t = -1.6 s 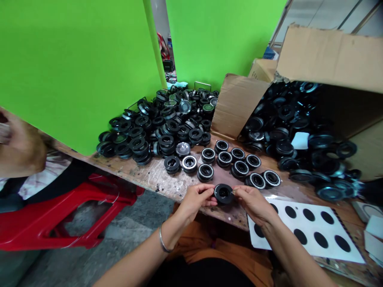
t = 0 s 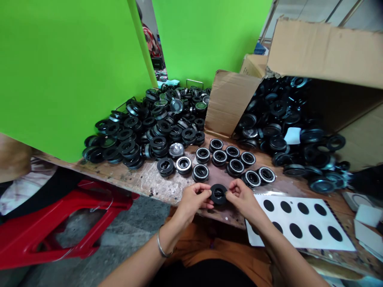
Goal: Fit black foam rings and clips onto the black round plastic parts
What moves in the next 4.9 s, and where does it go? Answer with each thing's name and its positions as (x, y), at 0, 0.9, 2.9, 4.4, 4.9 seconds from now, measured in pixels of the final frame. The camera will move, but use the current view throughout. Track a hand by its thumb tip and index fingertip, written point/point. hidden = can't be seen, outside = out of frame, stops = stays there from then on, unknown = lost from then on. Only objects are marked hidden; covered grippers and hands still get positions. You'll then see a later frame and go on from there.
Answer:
white backing sheet with small black dots: (298, 222) (298, 222) (288, 216) hidden hidden
left hand: (212, 191)/(211, 188) (223, 203)/(216, 189) (216, 170)/(216, 163) (252, 225)/(260, 207) (259, 228)/(270, 209)
right hand: (226, 194)/(228, 191) (224, 205)/(225, 192) (317, 246)/(306, 230) outside unknown

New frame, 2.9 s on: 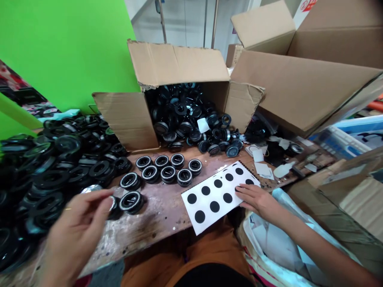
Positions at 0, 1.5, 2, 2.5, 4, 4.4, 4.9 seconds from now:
white backing sheet with small black dots: (219, 195) outside hidden hidden hidden hidden hidden
black foam ring: hidden hidden hidden hidden (202, 206) (169, 228) (172, 212)
left hand: (125, 204)/(125, 196) (199, 222)/(200, 201) (204, 220)/(205, 198) (195, 219)/(196, 202) (201, 215)/(195, 205) (168, 225)/(165, 223) (127, 216)/(130, 209)
right hand: (242, 202)/(234, 195) outside unknown

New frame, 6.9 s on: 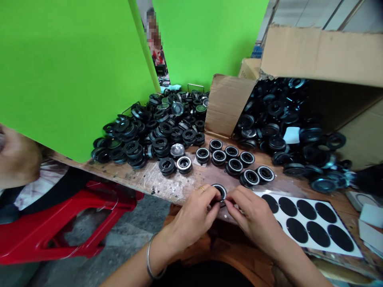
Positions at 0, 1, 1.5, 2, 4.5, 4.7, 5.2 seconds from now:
black round plastic part with silver rim: (218, 194) (219, 193) (218, 194) (218, 194) (120, 111) hidden hidden
black foam ring: (220, 203) (218, 191) (218, 191) (218, 192) (121, 109) hidden hidden
left hand: (218, 204)/(223, 204) (211, 190)/(210, 190) (211, 191)/(210, 190) (212, 191)/(209, 189) (130, 107)/(114, 101) (186, 139)/(183, 136) (248, 210)/(262, 207)
right hand: (229, 203)/(224, 207) (226, 189)/(226, 188) (226, 190)/(226, 189) (226, 189)/(228, 195) (285, 214)/(285, 220) (281, 217)/(281, 221) (262, 212)/(260, 211)

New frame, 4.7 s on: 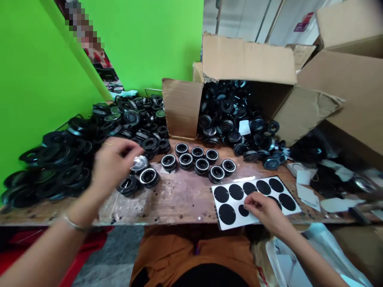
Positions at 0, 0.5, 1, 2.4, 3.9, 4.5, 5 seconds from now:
black round plastic part with white rim: (148, 178) (148, 178) (148, 178) (177, 200) (182, 204) stops
black foam ring: (227, 214) (226, 214) (236, 245) (197, 202) (180, 202) stops
left hand: (141, 154)/(137, 151) (219, 208)/(230, 201) (220, 208)/(227, 201) (169, 207)/(174, 202) (171, 201)/(173, 204) (174, 203)/(173, 203) (175, 203)/(174, 202)
right hand: (245, 205)/(246, 208) (232, 205)/(229, 205) (249, 248)/(250, 254) (203, 200)/(208, 206) (184, 198)/(186, 199) (187, 196)/(189, 199) (188, 197)/(192, 198)

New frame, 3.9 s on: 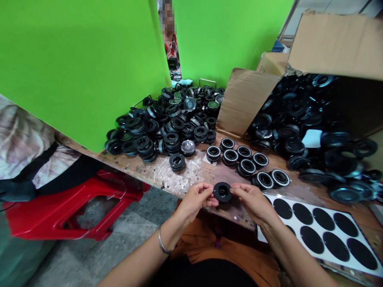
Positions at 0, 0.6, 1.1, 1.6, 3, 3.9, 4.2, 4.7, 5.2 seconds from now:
black round plastic part with white rim: (223, 193) (223, 193) (222, 194) (222, 195) (161, 97) hidden hidden hidden hidden
black foam ring: (223, 191) (223, 191) (222, 191) (222, 193) (164, 94) hidden hidden hidden hidden
black foam ring: (302, 214) (302, 214) (302, 214) (302, 214) (302, 214) (297, 205) (327, 220) (288, 201) (244, 188)
left hand: (217, 187)/(214, 190) (218, 189)/(215, 189) (219, 190)/(215, 188) (221, 193)/(216, 187) (179, 103)/(175, 100) (277, 224)/(280, 198) (278, 225)/(281, 200) (270, 204)/(260, 199) (238, 196)/(233, 187)
right hand: (229, 189)/(229, 190) (230, 188)/(229, 191) (230, 189)/(234, 192) (221, 188)/(227, 190) (308, 219)/(308, 224) (289, 200)/(284, 202) (315, 224)/(313, 229) (282, 203)/(280, 201) (248, 192)/(248, 196)

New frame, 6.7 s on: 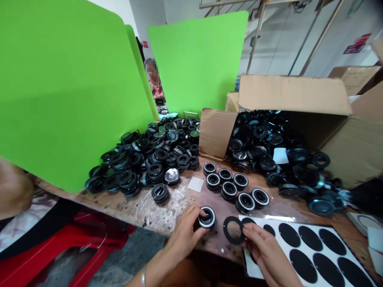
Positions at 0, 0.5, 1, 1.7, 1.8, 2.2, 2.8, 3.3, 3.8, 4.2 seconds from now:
black foam ring: (234, 230) (207, 220) (203, 219) stops
left hand: (204, 228)/(206, 216) (198, 219)/(197, 219) (198, 215)/(199, 218) (198, 215)/(199, 217) (198, 215)/(199, 217) (198, 215)/(198, 218) (200, 215)/(198, 217) (201, 215)/(198, 217) (191, 205)/(197, 216) (204, 222)/(201, 217)
right hand: (242, 228)/(243, 235) (213, 215)/(212, 215) (210, 214)/(209, 216) (210, 214)/(209, 215) (209, 213)/(208, 215) (210, 214)/(210, 217) (212, 214)/(215, 221) (214, 217)/(216, 215) (198, 220)/(208, 214) (208, 224)/(211, 217)

